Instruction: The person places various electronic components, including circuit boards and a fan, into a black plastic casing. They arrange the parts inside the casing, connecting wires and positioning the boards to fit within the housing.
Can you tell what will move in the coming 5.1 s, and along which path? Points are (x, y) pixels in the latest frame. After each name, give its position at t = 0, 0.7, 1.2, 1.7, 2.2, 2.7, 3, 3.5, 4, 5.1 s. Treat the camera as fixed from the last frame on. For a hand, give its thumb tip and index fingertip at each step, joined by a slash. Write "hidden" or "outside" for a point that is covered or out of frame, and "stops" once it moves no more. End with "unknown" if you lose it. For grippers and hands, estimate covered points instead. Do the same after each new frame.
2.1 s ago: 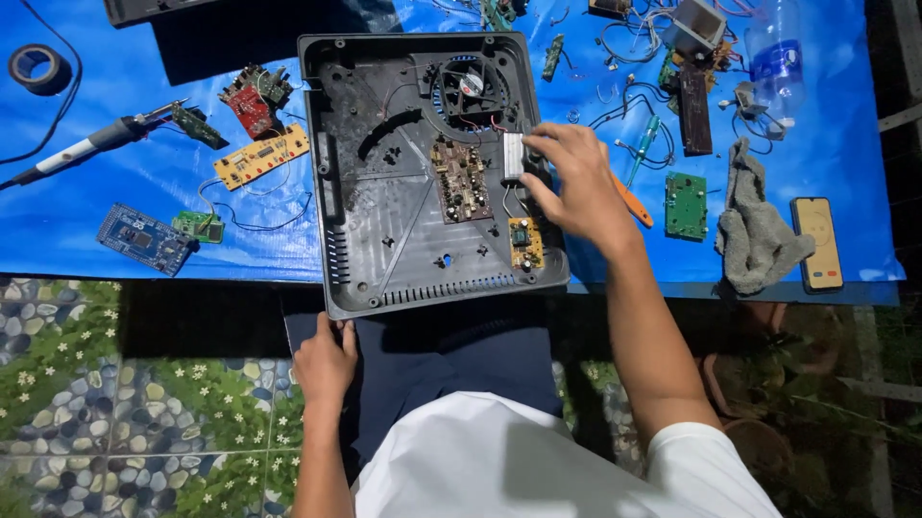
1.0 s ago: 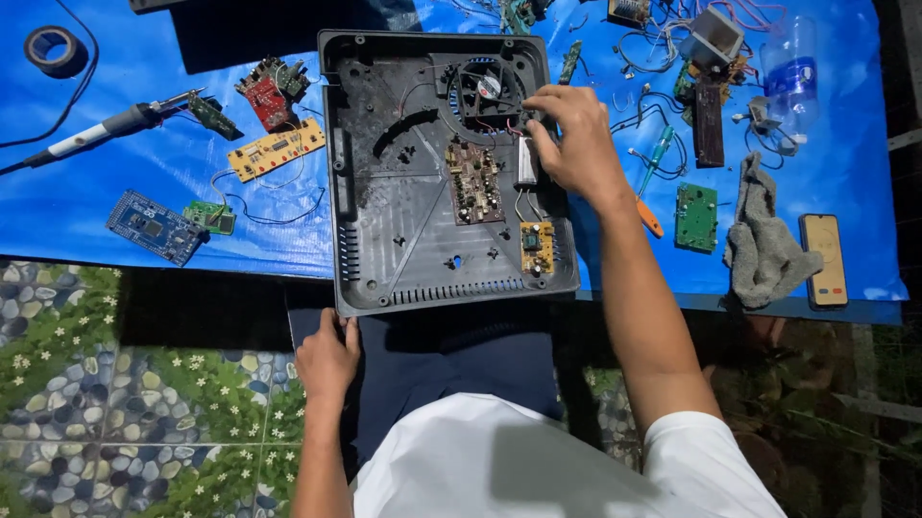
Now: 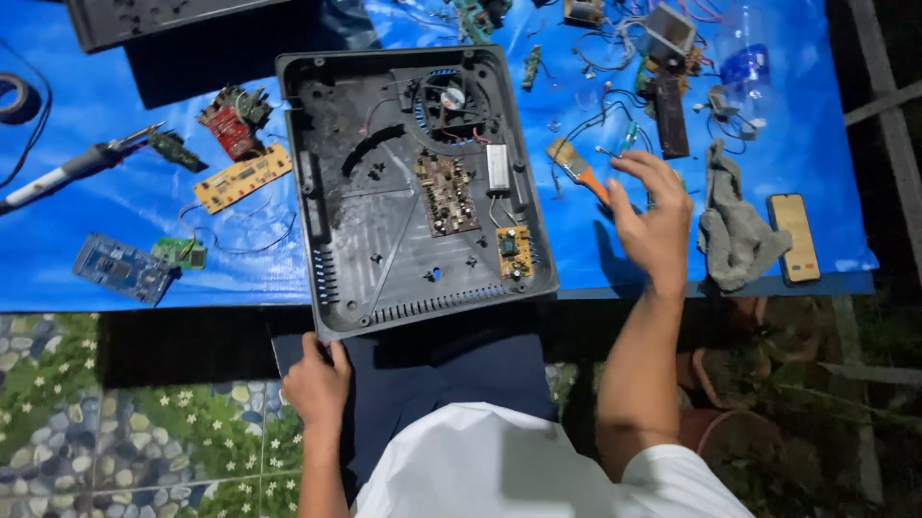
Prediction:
rectangular green circuit board: (670, 208) (670, 208) (675, 216) (663, 217) (656, 213) (649, 209) stops
small green circuit board with black blocks: (647, 78) (647, 78) (647, 78) (647, 78) (647, 78) (647, 78) (645, 80) (639, 100) stops
dark brown circuit board: (671, 117) (671, 117) (671, 117) (671, 117) (671, 117) (693, 95) (698, 91) stops
left hand: (333, 346)/(315, 344) (335, 337)/(320, 343) (338, 333)/(325, 345) (325, 337)/(294, 336) (346, 318)/(316, 312) (349, 333)/(324, 329) (349, 335)/(325, 318) (354, 332)/(318, 324) (349, 330)/(324, 316) (349, 329)/(323, 324)
right hand: (613, 180)/(610, 162) (658, 230)/(684, 211) (661, 229)/(706, 206) (654, 234)/(677, 210) (643, 160)/(668, 131) (648, 116)/(672, 102) (650, 110)/(672, 93) (637, 130)/(647, 123) (644, 106)/(644, 108) (629, 111)/(651, 90)

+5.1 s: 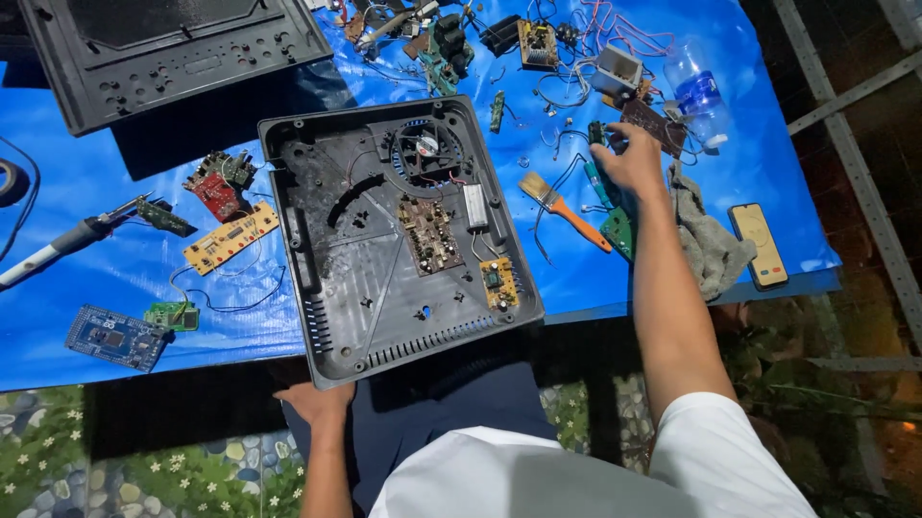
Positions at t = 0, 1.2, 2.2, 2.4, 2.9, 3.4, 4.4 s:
small green circuit board with black blocks: (601, 137) (604, 128) (640, 124) (631, 131) (591, 152) (460, 199) (367, 208)
left hand: (346, 375)/(319, 372) (347, 370)/(321, 367) (343, 368)/(323, 369) (343, 368)/(325, 373) (327, 368)/(338, 391) (313, 385)/(336, 399) (327, 369)/(333, 394)
right hand: (593, 146)/(610, 125) (590, 142)/(604, 107) (676, 111)/(638, 106) (664, 113)/(636, 100) (571, 147)/(592, 137) (470, 182)/(462, 165) (372, 196)/(366, 184)

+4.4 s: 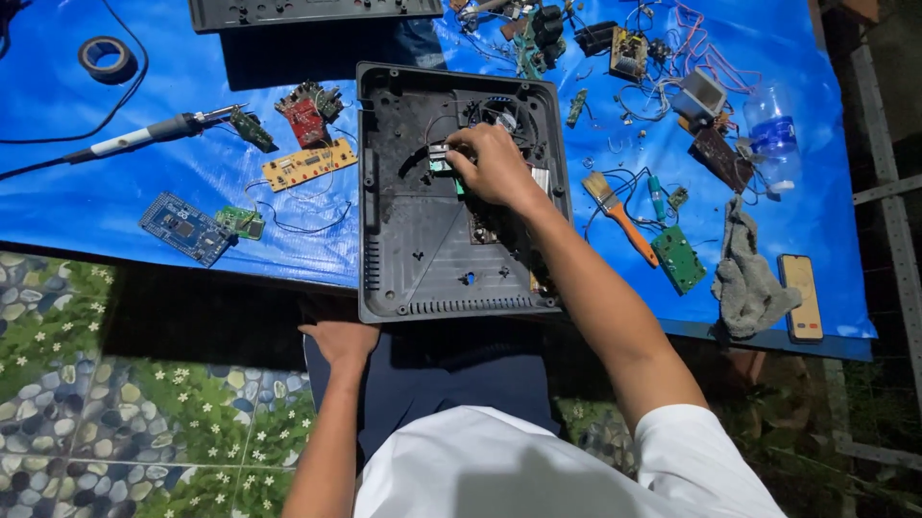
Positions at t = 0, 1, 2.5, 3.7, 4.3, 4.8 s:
left hand: (356, 314)/(357, 339) (354, 312)/(356, 338) (344, 331)/(353, 341) (365, 328)/(355, 329) (367, 327)/(350, 318) (366, 326)/(354, 328)
right hand: (449, 154)/(446, 142) (457, 157)/(456, 146) (455, 150)/(453, 136) (435, 127)/(426, 119) (487, 82)/(493, 75) (481, 100)/(486, 75)

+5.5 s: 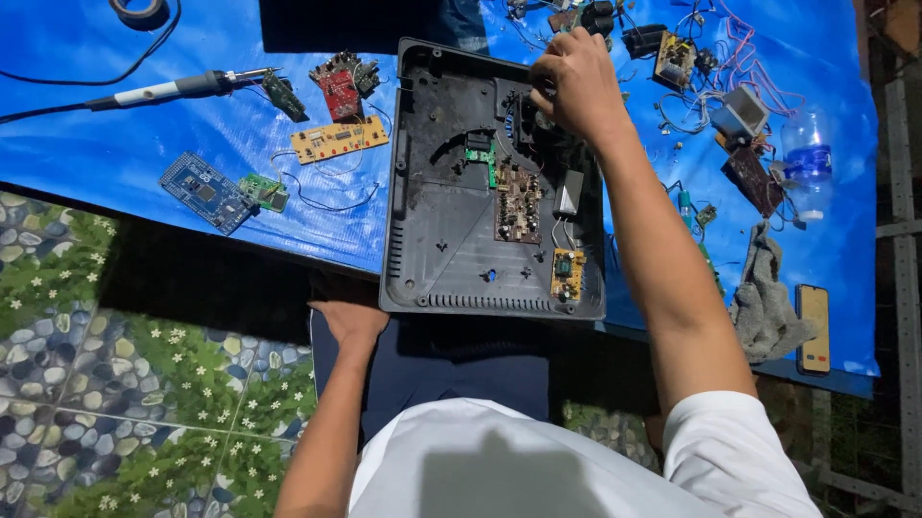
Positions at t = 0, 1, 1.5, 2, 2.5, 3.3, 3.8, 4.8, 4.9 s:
left hand: (377, 302)/(365, 294) (376, 311)/(361, 307) (377, 306)/(364, 301) (372, 311)/(363, 303) (373, 310)/(361, 302) (370, 312)/(362, 300) (376, 302)/(365, 286) (376, 306)/(362, 314) (377, 306)/(359, 314)
right hand: (530, 90)/(537, 69) (521, 87)/(522, 80) (534, 104)/(520, 78) (539, 88)/(518, 76) (538, 99)/(522, 79) (546, 92)/(524, 86) (539, 97)/(513, 95) (608, 102)/(613, 68) (605, 117)/(606, 92)

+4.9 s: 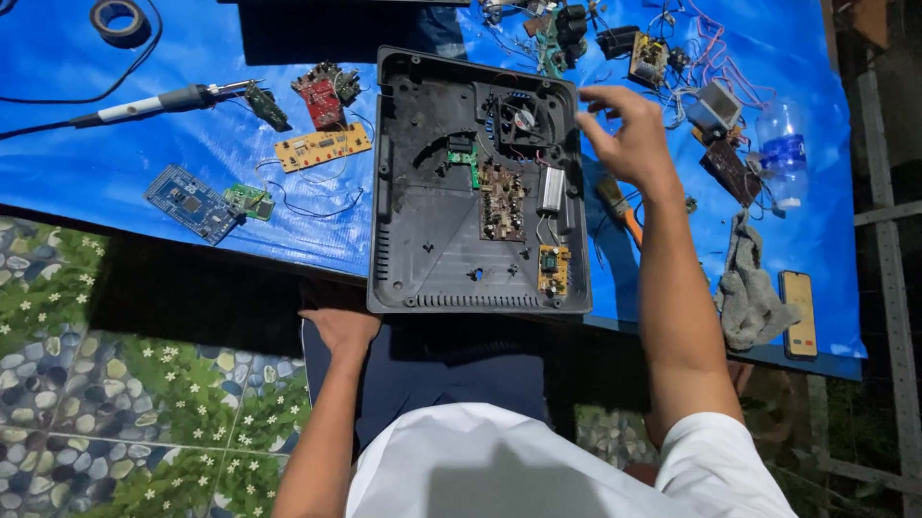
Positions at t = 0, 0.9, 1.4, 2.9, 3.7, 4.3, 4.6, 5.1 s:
rectangular green circuit board: hidden hidden hidden (687, 270) (729, 265) (705, 268) (692, 264) (664, 258)
left hand: (369, 313)/(351, 322) (346, 311)/(342, 339) (333, 314)/(349, 339) (355, 311)/(352, 329) (352, 300)/(358, 330) (358, 299)/(353, 325) stops
right hand: (579, 114)/(578, 90) (652, 224)/(655, 213) (647, 225)/(649, 222) (684, 262)/(708, 243) (730, 252)/(728, 242) (695, 263)/(690, 249) (698, 264)/(686, 253) (681, 251)/(691, 232)

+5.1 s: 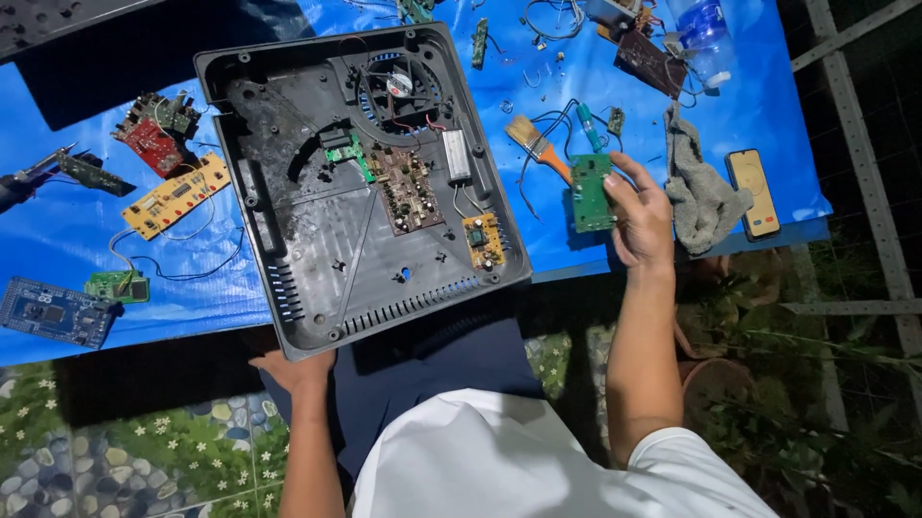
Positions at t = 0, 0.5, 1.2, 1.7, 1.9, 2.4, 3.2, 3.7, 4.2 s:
rectangular green circuit board: (594, 193) (560, 195) (556, 197) (534, 204) (473, 237) (383, 255) (344, 225) (339, 212) (339, 210)
left hand: (307, 330)/(309, 361) (305, 330)/(305, 357) (301, 335)/(311, 369) (311, 331)/(301, 346) (305, 334)/(298, 360) (305, 336)/(302, 349) (291, 347)/(298, 369) (301, 342)/(304, 366) (313, 342)/(311, 365)
right hand: (608, 182)/(615, 155) (580, 182)/(589, 161) (529, 223)/(573, 176) (524, 235)/(550, 170) (482, 273)/(476, 204) (398, 283)/(375, 227) (356, 273)/(348, 226) (338, 261)/(342, 218) (332, 256)/(341, 216)

